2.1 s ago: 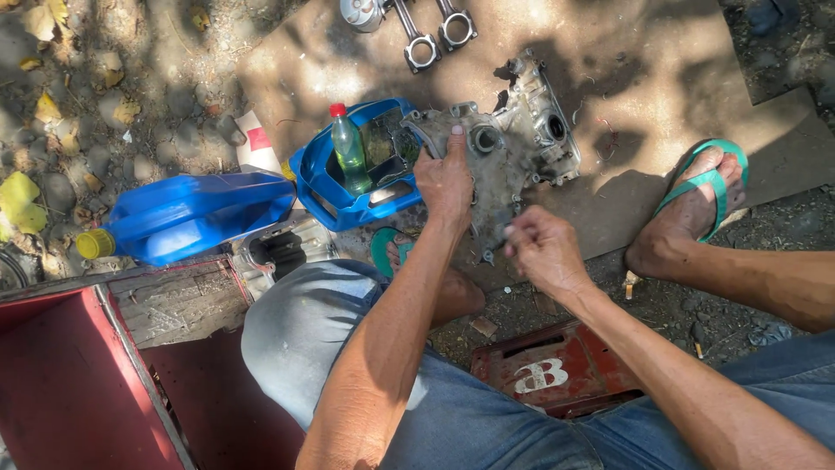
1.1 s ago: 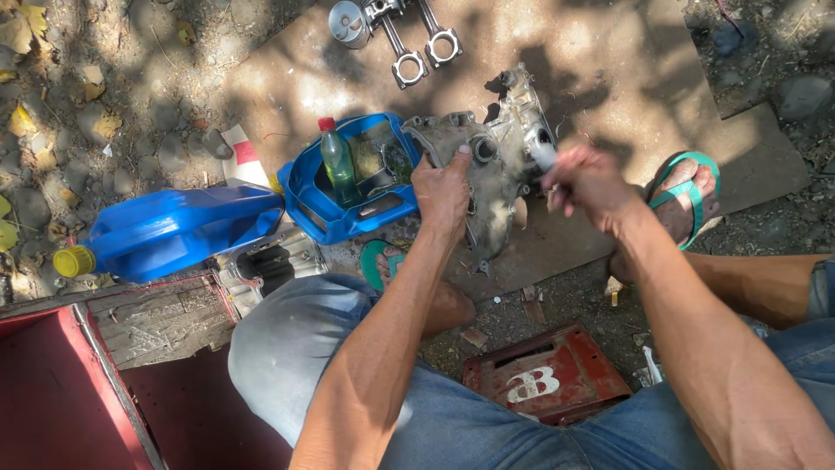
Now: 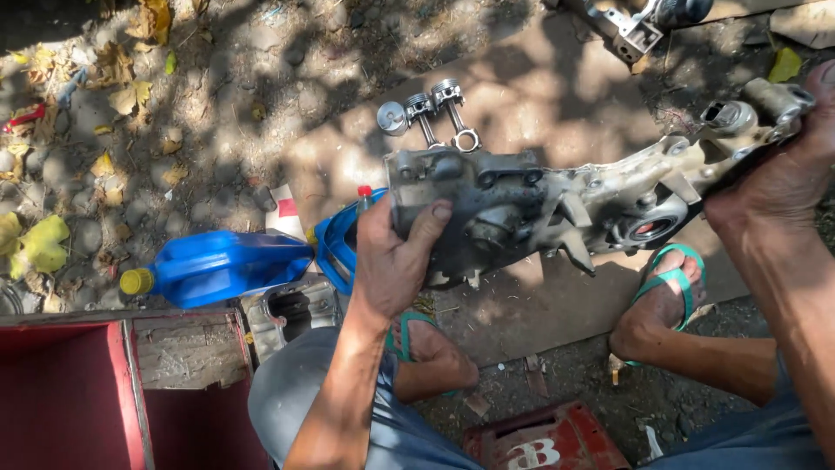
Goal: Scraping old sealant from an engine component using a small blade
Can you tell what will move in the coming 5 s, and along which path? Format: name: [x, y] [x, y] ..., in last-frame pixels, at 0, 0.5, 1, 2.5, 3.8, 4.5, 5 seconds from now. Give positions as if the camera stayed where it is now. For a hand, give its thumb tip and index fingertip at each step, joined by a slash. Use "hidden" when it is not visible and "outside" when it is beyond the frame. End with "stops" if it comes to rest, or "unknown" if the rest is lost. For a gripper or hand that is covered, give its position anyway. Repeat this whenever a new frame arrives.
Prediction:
grey metal engine timing cover: [587, 196] [555, 201] [532, 223] [541, 210] stops
small steel scraper blade: hidden hidden [687, 124] [560, 238] [561, 237] [548, 242] [554, 235]
left hand: [448, 210]/[449, 202] [393, 224]/[398, 222] [443, 256]/[401, 240] [532, 254]/[526, 224] stops
right hand: [831, 75]/[762, 85] [750, 157]/[746, 136] [690, 142]/[667, 139] [560, 246]/[581, 290] [568, 237]/[567, 258] [547, 243]/[554, 263] [557, 237]/[561, 259]

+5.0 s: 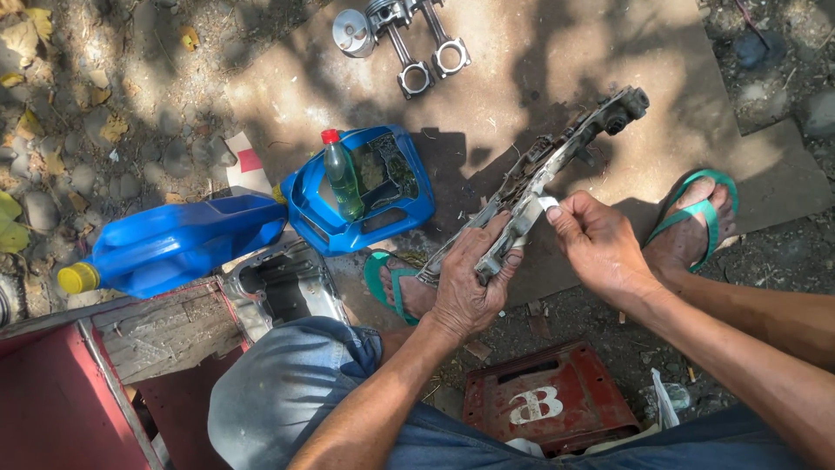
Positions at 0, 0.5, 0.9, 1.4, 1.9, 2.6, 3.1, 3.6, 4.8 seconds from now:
grey metal engine timing cover: [532, 187] [533, 189] [535, 188] [536, 184] [544, 171] [546, 163] [547, 158] [552, 159] [531, 153]
small steel scraper blade: [548, 205] [561, 179] [546, 189] [546, 190] [537, 188] [533, 186] [535, 185] [547, 174] [529, 186]
left hand: [522, 251]/[511, 210] [522, 251]/[511, 211] [518, 253]/[510, 212] [517, 248]/[507, 202] [514, 242]/[499, 199] [467, 233]/[485, 202] [462, 233]/[482, 200] [477, 229]/[492, 195] [429, 187]/[462, 224]
right hand: [552, 208]/[557, 234] [573, 191]/[567, 193] [556, 192]/[557, 210] [563, 196]/[558, 209] [548, 196]/[545, 200] [543, 189]/[542, 200] [542, 188]/[544, 200] [556, 182]/[554, 194] [529, 195]/[540, 220]

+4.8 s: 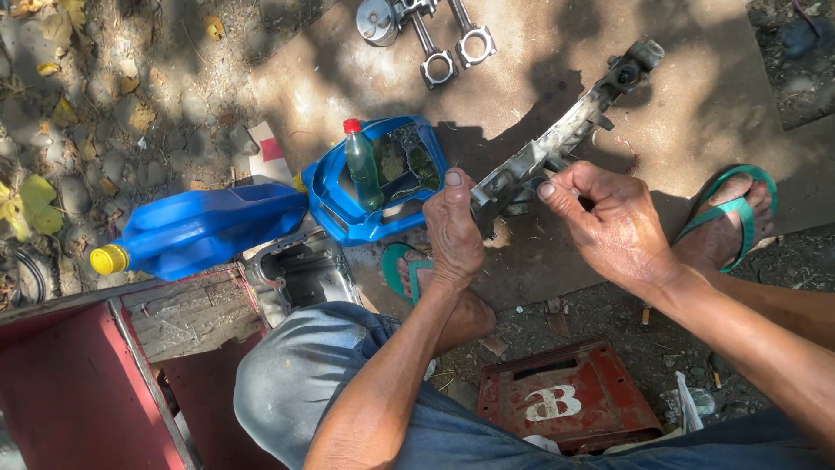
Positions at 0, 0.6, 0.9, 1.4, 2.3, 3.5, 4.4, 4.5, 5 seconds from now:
small steel scraper blade: [548, 175] hidden hidden hidden [541, 170] [537, 158] [530, 170] [529, 171] [525, 177]
left hand: [447, 174]/[479, 213] [461, 173]/[485, 220] [463, 174]/[487, 217] [464, 176]/[484, 215] [444, 160]/[473, 206] [441, 168]/[472, 179] [467, 159]/[478, 215] [463, 161]/[474, 216] [464, 160]/[470, 216]
right hand: [548, 183]/[559, 210] [538, 183]/[551, 219] [538, 181]/[548, 217] [530, 177]/[536, 207] [556, 175]/[550, 197] [559, 157]/[552, 186] [523, 189]/[532, 183] [527, 184]/[534, 186] [527, 183]/[544, 200]

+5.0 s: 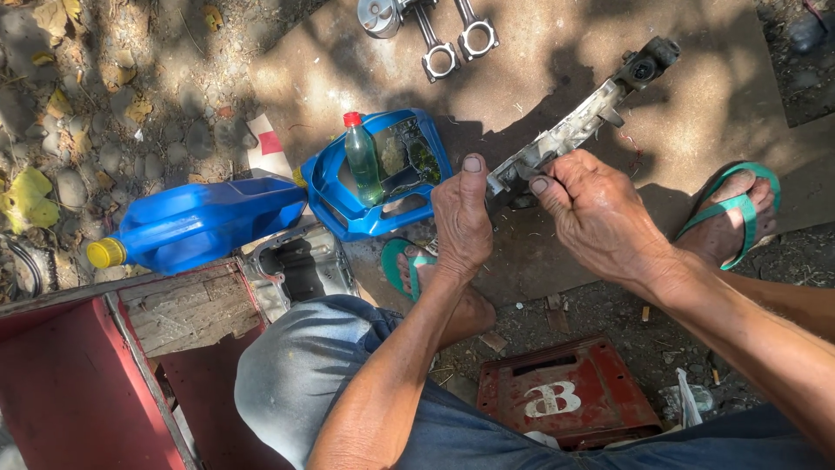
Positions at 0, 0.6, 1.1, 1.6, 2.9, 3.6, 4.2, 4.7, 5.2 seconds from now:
grey metal engine timing cover: [571, 128] [563, 140] [565, 145] [554, 161] [548, 166] [537, 170] stops
small steel scraper blade: [531, 174] [554, 155] [570, 142] [557, 169] hidden hidden hidden hidden hidden
left hand: [469, 156]/[475, 212] [499, 186]/[488, 212] [491, 160]/[496, 181] [497, 176]/[476, 209] [502, 186]/[479, 211] [526, 190]/[491, 211] [527, 190]/[494, 210] stops
right hand: [533, 180]/[551, 197] [613, 113]/[614, 143] [579, 148]/[573, 166] [563, 178]/[562, 194] [580, 175]/[580, 188] [582, 184]/[582, 187] [587, 178]/[587, 179] stops

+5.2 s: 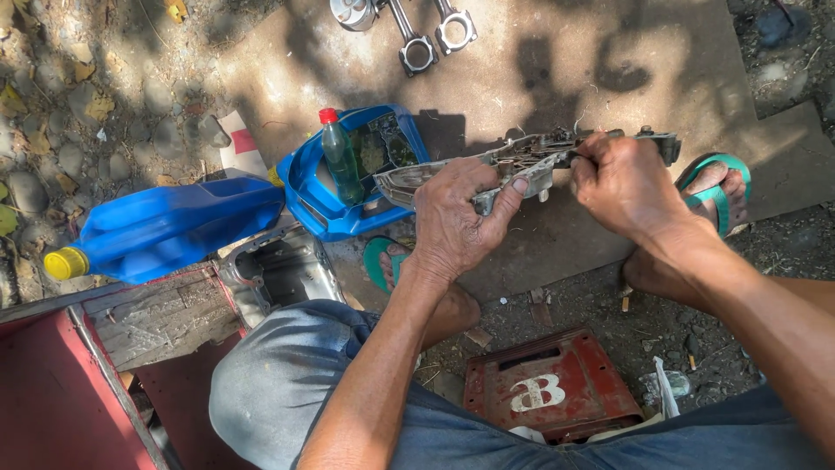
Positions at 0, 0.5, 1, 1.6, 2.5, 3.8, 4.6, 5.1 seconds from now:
grey metal engine timing cover: [527, 161] [523, 163] [525, 164] [528, 165] [512, 225] [506, 267] [484, 273] [493, 278]
small steel scraper blade: hidden hidden hidden hidden [548, 309] [534, 324] [538, 314] [540, 309]
left hand: [525, 180]/[491, 203] [524, 184]/[491, 204] [509, 184]/[490, 196] [514, 175]/[485, 201] [519, 238]/[436, 170] [479, 294]/[460, 268] [429, 305]/[452, 274] [440, 304]/[446, 273]
right hand: [579, 168]/[574, 175] [579, 165]/[578, 164] [585, 160]/[583, 170] [603, 155]/[591, 158] [544, 335]/[548, 327] [547, 339]/[531, 336] [523, 333]/[515, 328] [552, 316]/[542, 310]

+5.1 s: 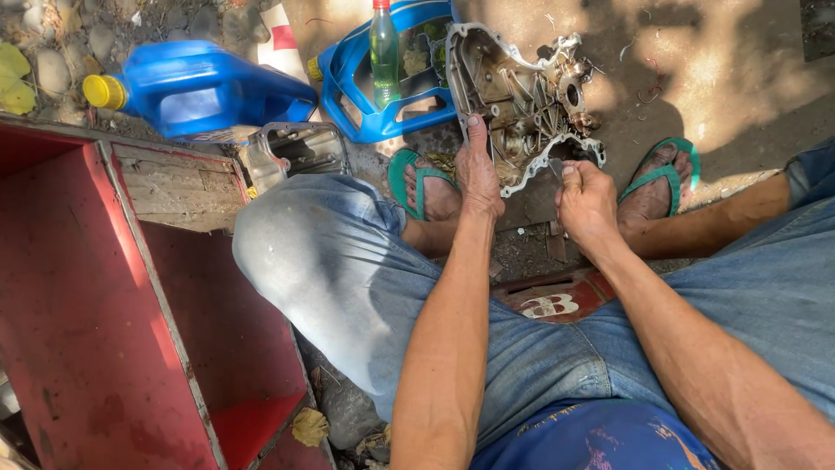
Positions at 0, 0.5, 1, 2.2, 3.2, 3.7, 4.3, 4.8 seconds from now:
small steel scraper blade: [557, 168] [559, 159] [553, 165] [546, 160] [548, 161] [534, 177] stops
left hand: [477, 105]/[475, 119] [502, 113]/[494, 125] [501, 119]/[494, 129] [503, 114]/[493, 127] [498, 114]/[493, 128] stops
right hand: [569, 170]/[558, 173] [567, 172]/[558, 172] [557, 174]/[544, 185] [547, 170]/[536, 181] [551, 170]/[540, 184] [537, 183]/[528, 200] [534, 188]/[523, 202] [532, 187]/[516, 197]

